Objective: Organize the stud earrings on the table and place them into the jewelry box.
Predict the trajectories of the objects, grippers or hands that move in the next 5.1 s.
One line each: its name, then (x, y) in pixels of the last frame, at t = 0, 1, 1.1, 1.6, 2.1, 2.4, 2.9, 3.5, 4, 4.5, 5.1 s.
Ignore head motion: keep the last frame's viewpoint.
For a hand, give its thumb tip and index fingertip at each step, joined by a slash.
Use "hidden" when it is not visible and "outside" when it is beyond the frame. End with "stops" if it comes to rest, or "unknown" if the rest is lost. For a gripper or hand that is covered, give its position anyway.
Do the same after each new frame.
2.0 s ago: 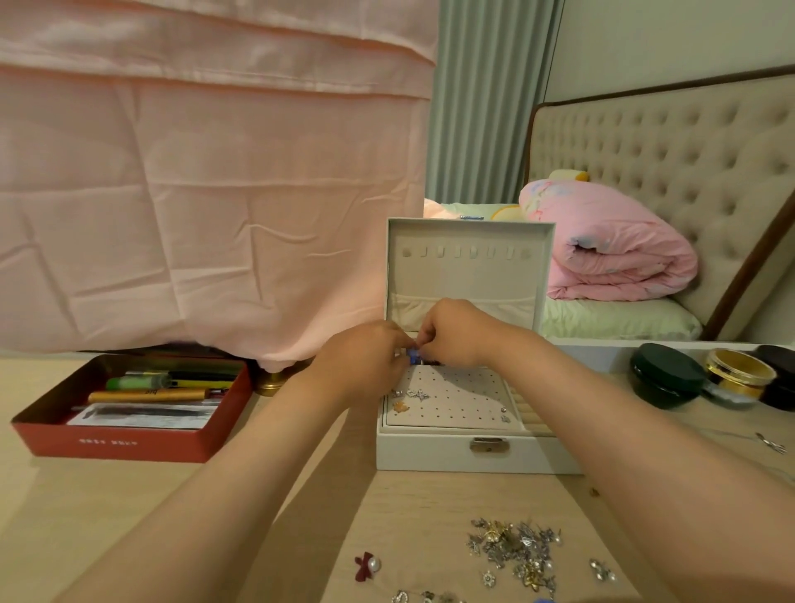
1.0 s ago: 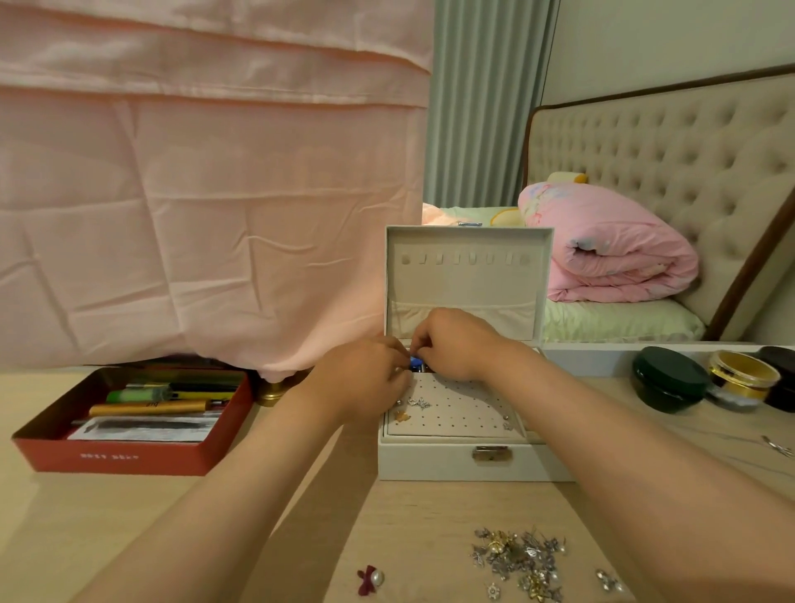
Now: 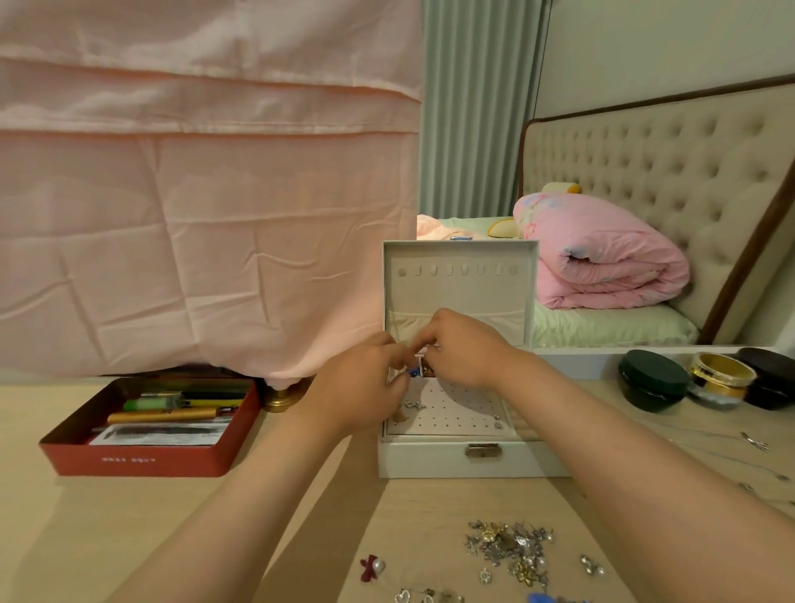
blue earring: (540, 598) (534, 590) (531, 556) (431, 356) (408, 357) (409, 360) (411, 365) stops
left hand: (406, 368)/(420, 361) outside/(549, 582) (545, 584)/(544, 566) (441, 369)/(430, 359) (398, 366)/(410, 359) (402, 374)/(410, 367) (400, 368)/(411, 368) (402, 368)/(411, 360) (413, 393)/(417, 381) (509, 523)/(508, 501) (382, 520)/(390, 525)
right hand: (427, 349)/(407, 355) outside/(551, 601) (547, 572)/(540, 565) (437, 369)/(426, 361) (408, 361)/(411, 361) (396, 360)/(418, 361) (416, 371)/(420, 370) (428, 351)/(413, 359) (450, 374)/(434, 376) (549, 533)/(520, 514) (492, 508)/(467, 511)

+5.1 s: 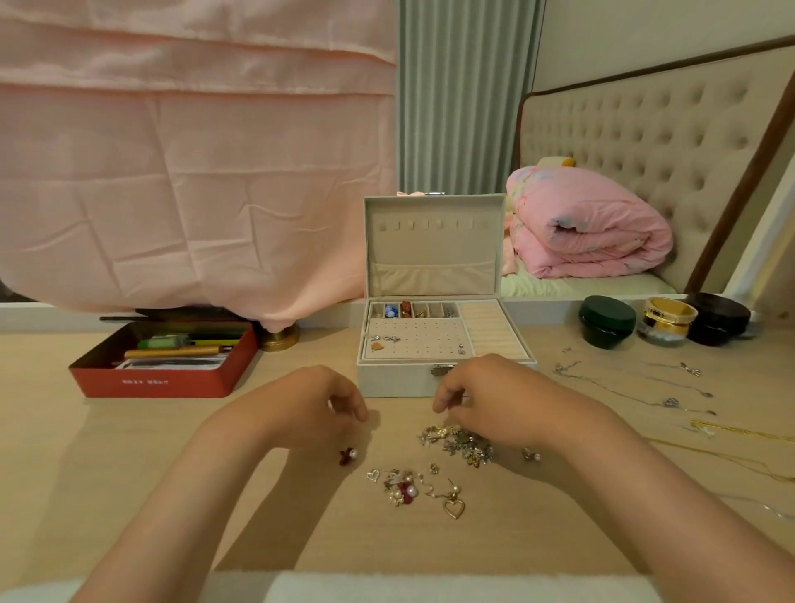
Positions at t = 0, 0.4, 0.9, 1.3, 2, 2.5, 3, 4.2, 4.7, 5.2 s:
red bow pearl earring: (348, 456) (359, 455) (400, 397) (413, 347) (412, 330) (405, 335) stops
red bow pearl earring: (407, 492) (407, 492) (407, 492) (407, 492) (407, 492) (407, 492) (407, 492) (414, 457) (379, 385) (373, 380)
left hand: (360, 419)/(367, 423) (356, 461)/(361, 449) (395, 401)/(397, 405) (409, 348)/(414, 360) (396, 337)/(403, 329) (393, 337)/(402, 327) (395, 336)/(401, 322) (375, 436)/(379, 438) (371, 388)/(373, 376) (371, 383)/(375, 363)
right hand: (452, 409)/(431, 412) (392, 445)/(381, 452) (387, 413)/(377, 394) (413, 359)/(407, 339) (409, 332)/(402, 321) (405, 331)/(392, 328) (411, 325)/(402, 320) (395, 456)/(403, 453) (372, 374)/(370, 389) (374, 380)/(361, 366)

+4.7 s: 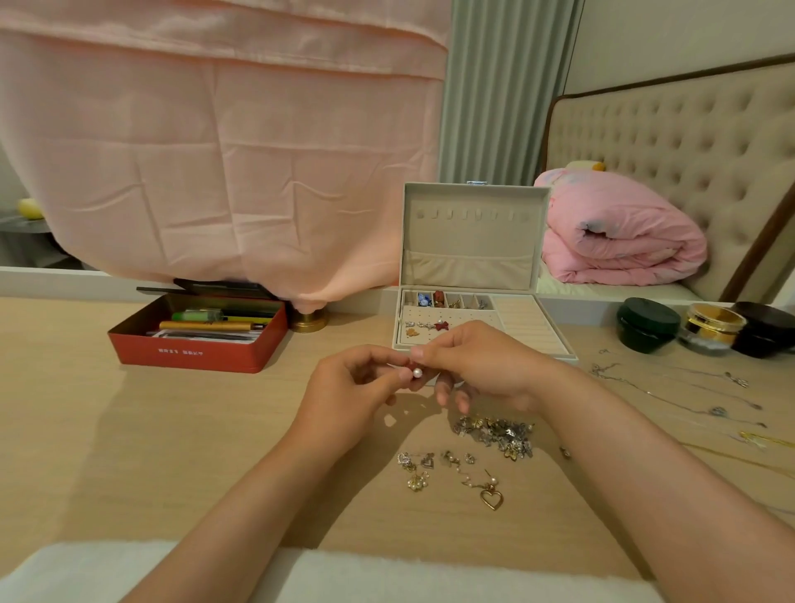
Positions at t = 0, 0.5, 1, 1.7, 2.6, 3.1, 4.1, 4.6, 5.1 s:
red bow pearl earring: (416, 370) (411, 364) (425, 320) (456, 309) (446, 322) (448, 325) (454, 327) stops
gold flower stud earring: (417, 481) (417, 481) (417, 481) (417, 481) (417, 481) (417, 481) (417, 481) (417, 481) (427, 399)
left hand: (409, 373)/(411, 360) (409, 368)/(414, 347) (422, 321)/(422, 319) (435, 304)/(441, 300) (440, 321)/(446, 311) (439, 319)/(443, 314) (393, 435)/(389, 435) (392, 453)/(386, 445) (426, 468)/(430, 455)
right hand: (410, 358)/(406, 374) (412, 365)/(398, 350) (428, 313)/(418, 317) (458, 312)/(454, 302) (446, 326)/(444, 319) (446, 322)/(447, 314) (412, 440)/(403, 428) (398, 442)/(396, 441) (409, 403)/(405, 412)

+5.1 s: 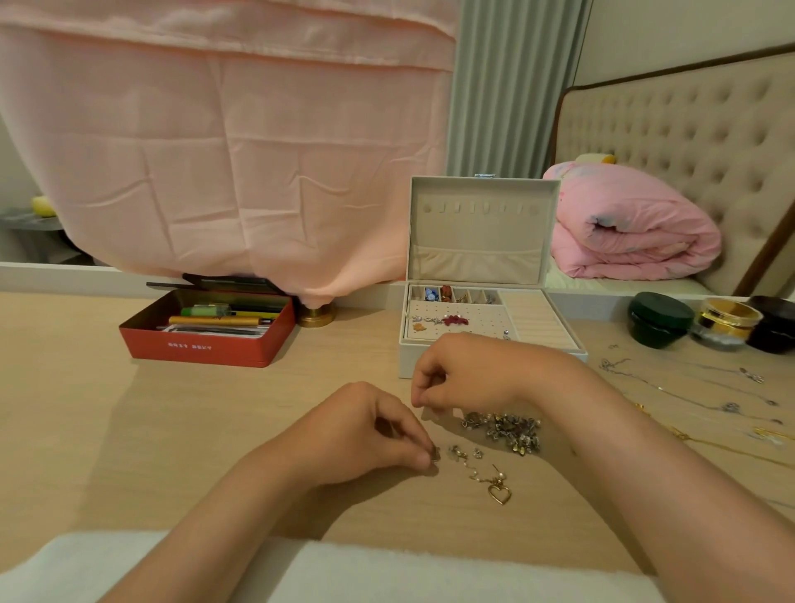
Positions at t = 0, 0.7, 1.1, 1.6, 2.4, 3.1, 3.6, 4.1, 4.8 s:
gold flower stud earring: (433, 395) (444, 293) (457, 270) (413, 299) (412, 304) (422, 305) stops
gold flower stud earring: hidden (473, 419) (473, 419) (473, 419) (473, 419) (473, 419) (471, 398) (483, 329) (466, 307)
left hand: (433, 461)/(437, 449) (435, 296)/(445, 297) (424, 271)/(429, 275) (402, 300)/(408, 295) (408, 299)/(414, 299) (481, 361)/(481, 364) (473, 387)/(476, 382) (481, 332)/(491, 321) (465, 305)/(466, 316)
right hand: (416, 397)/(412, 405) (450, 306)/(442, 285) (456, 278)/(454, 266) (420, 303)/(412, 297) (413, 303)/(409, 301) (489, 411)/(479, 394) (475, 399)/(474, 399) (484, 318)/(486, 301) (467, 312)/(465, 305)

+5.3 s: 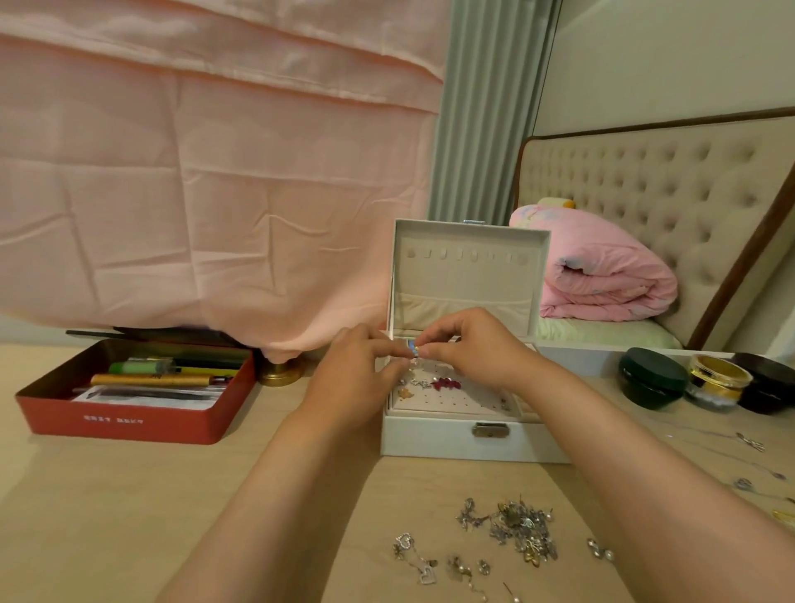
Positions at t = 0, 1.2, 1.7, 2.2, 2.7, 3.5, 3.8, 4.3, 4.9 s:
gold flower stud earring: (415, 358) (430, 335) (417, 342) (413, 362) stops
small silver stud earring: (468, 511) (468, 511) (468, 511) (468, 511) (468, 511) (468, 511) (460, 469) (467, 441) (459, 436)
left hand: (408, 356)/(414, 346) (403, 355)/(418, 354) (404, 354)/(410, 351) (400, 354)/(407, 353) (401, 353)/(408, 352) (469, 464)/(466, 463) (444, 470)/(450, 467) (463, 450)/(463, 435) (457, 444)/(451, 420)
right hand: (418, 348)/(414, 345) (434, 334)/(430, 328) (426, 344)/(420, 341) (420, 361)/(413, 352) (415, 361)/(409, 357) (483, 504)/(458, 486) (468, 487)/(459, 484) (468, 455)/(467, 436) (475, 441)/(462, 418)

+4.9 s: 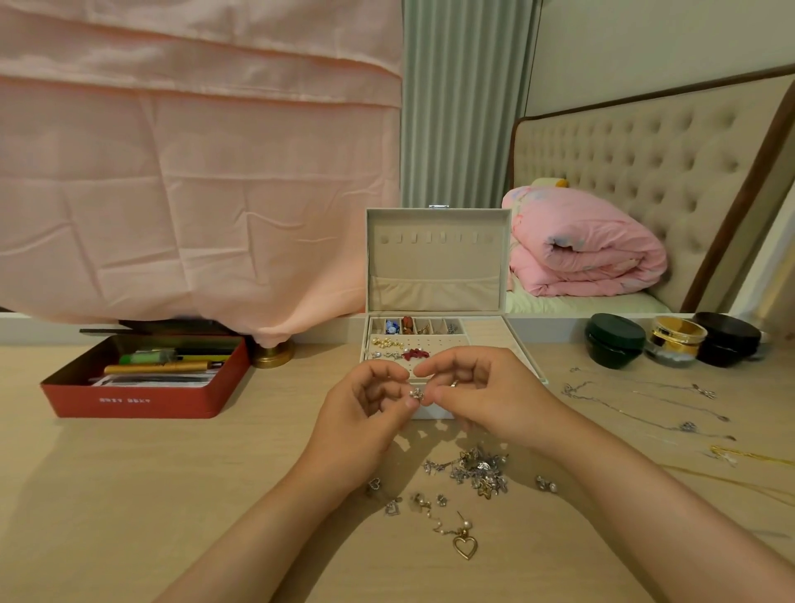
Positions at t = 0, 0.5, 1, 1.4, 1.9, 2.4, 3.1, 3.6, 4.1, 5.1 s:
small silver stud earring: (416, 394) (422, 397) (392, 353) (393, 359) (398, 362) stops
silver heart earring: (375, 485) (375, 485) (375, 485) (375, 485) (375, 485) (375, 485) (374, 474) (366, 425) (372, 446) hidden
silver heart earring: (393, 507) (393, 507) (393, 507) (393, 507) (393, 507) (393, 507) (393, 507) (372, 483) (377, 472) (451, 284)
left hand: (414, 400)/(408, 380) (417, 398)/(413, 376) (357, 365)/(371, 355) (365, 363)/(377, 357) (367, 361)/(379, 356) (373, 421)/(376, 424) (371, 467)/(373, 465) (375, 404)/(379, 409) (372, 429)/(374, 433) (442, 269)/(443, 271)
right hand: (428, 396)/(416, 377) (423, 402)/(413, 389) (397, 353)/(391, 350) (395, 358)/(387, 354) (401, 354)/(393, 360) (390, 431)/(382, 429) (380, 461)/(373, 463) (372, 476)/(372, 459) (377, 474)/(381, 469) (445, 278)/(438, 279)

